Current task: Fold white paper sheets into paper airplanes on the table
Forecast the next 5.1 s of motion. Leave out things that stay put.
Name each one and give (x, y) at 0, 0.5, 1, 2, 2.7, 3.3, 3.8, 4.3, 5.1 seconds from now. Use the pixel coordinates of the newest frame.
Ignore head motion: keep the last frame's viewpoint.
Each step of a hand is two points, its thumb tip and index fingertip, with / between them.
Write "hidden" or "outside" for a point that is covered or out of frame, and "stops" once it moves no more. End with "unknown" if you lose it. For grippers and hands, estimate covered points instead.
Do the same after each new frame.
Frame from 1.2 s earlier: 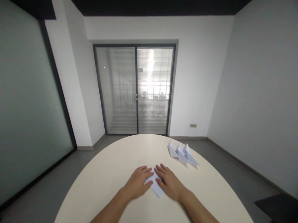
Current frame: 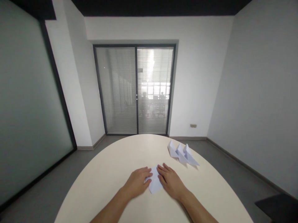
white folded paper sheet: (154, 180) (151, 175) (154, 174) (153, 178) (152, 178) (152, 178) (154, 183) (155, 184) (153, 180)
left hand: (149, 181)/(154, 175) (147, 175)/(150, 170) (152, 186)/(156, 176) (146, 171)/(149, 170) (144, 173)/(149, 165) (147, 174)/(150, 173) (151, 180)/(156, 178) (152, 180)/(156, 180) (145, 174)/(149, 172)
right hand: (159, 176)/(155, 169) (155, 182)/(151, 171) (156, 183)/(154, 169) (159, 171)/(159, 175) (161, 173)/(156, 169) (159, 174)/(155, 174) (155, 181)/(150, 173) (156, 182)/(151, 172) (160, 175)/(156, 170)

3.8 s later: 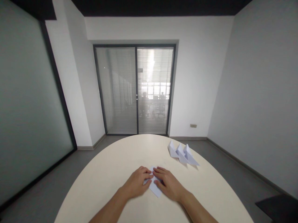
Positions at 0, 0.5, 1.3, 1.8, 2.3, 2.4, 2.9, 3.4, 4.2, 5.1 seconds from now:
white folded paper sheet: (154, 183) (155, 185) (153, 181) (152, 180) (153, 182) (153, 181) (153, 182) (155, 179) (154, 170) (157, 173)
left hand: (151, 181)/(156, 179) (152, 181)/(156, 180) (145, 175)/(148, 172) (145, 175)/(147, 172) (146, 178)/(148, 173) (146, 178)/(147, 173) (146, 177)/(147, 173) (148, 177)/(153, 177) (149, 173)/(152, 167) (148, 176)/(153, 171)
right hand: (155, 182)/(150, 173) (155, 183)/(151, 173) (160, 176)/(156, 171) (160, 176)/(156, 171) (159, 177)/(156, 171) (159, 177)/(156, 171) (160, 177)/(157, 172) (160, 171)/(159, 166) (156, 174)/(154, 175) (154, 189)/(149, 183)

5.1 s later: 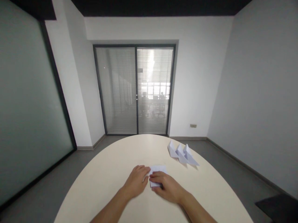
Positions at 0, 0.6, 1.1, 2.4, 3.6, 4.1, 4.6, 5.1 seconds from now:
white folded paper sheet: (157, 173) (155, 176) (154, 177) (155, 181) (153, 174) stops
left hand: (147, 176)/(152, 171) (149, 181)/(154, 172) (148, 180)/(153, 174) (153, 187)/(156, 183) (149, 175)/(151, 177) (145, 172)/(145, 177) (144, 176)/(148, 169) (147, 177)/(152, 176)
right hand: (154, 190)/(148, 184) (157, 185)/(152, 183) (157, 180)/(153, 173) (156, 178)/(151, 174) (156, 178)/(151, 173) (159, 173)/(156, 172) (161, 173)/(158, 168) (158, 179)/(152, 173)

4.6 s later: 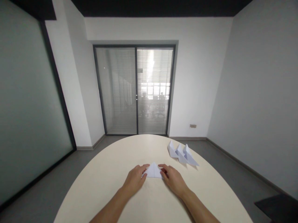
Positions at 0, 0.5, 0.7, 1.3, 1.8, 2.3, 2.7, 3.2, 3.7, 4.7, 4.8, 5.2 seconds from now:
left hand: (145, 174)/(149, 167) (148, 175)/(153, 174) (149, 177)/(153, 175) (151, 181)/(155, 179) (152, 181)/(156, 178) (150, 181)/(154, 180) (150, 181)/(155, 178) (151, 180)/(156, 177) (150, 176)/(153, 176) (147, 172)/(150, 172) stops
right hand: (162, 172)/(159, 166) (159, 177)/(153, 172) (157, 182)/(151, 172) (157, 179)/(152, 171) (157, 181)/(153, 170) (161, 182)/(157, 177) (161, 182)/(157, 178) (160, 180)/(155, 174) (159, 178)/(157, 175) (161, 173)/(158, 169) (161, 172)/(158, 169) (160, 169)/(159, 168)

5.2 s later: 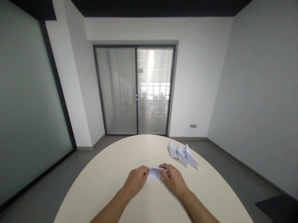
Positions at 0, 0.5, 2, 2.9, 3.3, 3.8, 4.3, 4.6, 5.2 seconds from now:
left hand: (147, 173)/(151, 171) (147, 174)/(151, 163) (149, 176)/(153, 173) (152, 184)/(155, 177) (153, 186)/(154, 180) (153, 186)/(155, 177) (151, 181)/(154, 175) (151, 180)/(154, 174) (152, 184)/(155, 174)
right hand: (161, 169)/(159, 168) (161, 167)/(157, 163) (156, 182)/(149, 177) (156, 187)/(153, 174) (155, 191)/(152, 171) (154, 191)/(152, 170) unknown

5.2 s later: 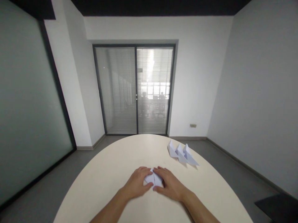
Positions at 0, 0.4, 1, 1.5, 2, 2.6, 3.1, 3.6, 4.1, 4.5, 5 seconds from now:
white folded paper sheet: (154, 179) (154, 179) (154, 179) (154, 180) (155, 174) (153, 174) (153, 174) (153, 175) (155, 178) (152, 174) (150, 166)
left hand: (151, 185)/(154, 175) (151, 184)/(154, 174) (150, 182)/(155, 173) (150, 181)/(154, 169) (149, 173)/(152, 170) (151, 173)/(152, 175) (151, 174)/(152, 175) (150, 173)/(152, 176) (148, 171)/(150, 174) (141, 164)/(143, 166) (135, 160)/(136, 161)
right hand: (154, 191)/(153, 170) (154, 191)/(152, 171) (156, 186)/(151, 170) (157, 180)/(154, 167) (160, 172)/(154, 165) (158, 175)/(151, 171) (157, 177)/(150, 172) (158, 176)/(151, 174) (159, 173)/(156, 173) (162, 168)/(160, 164) (165, 164)/(164, 160)

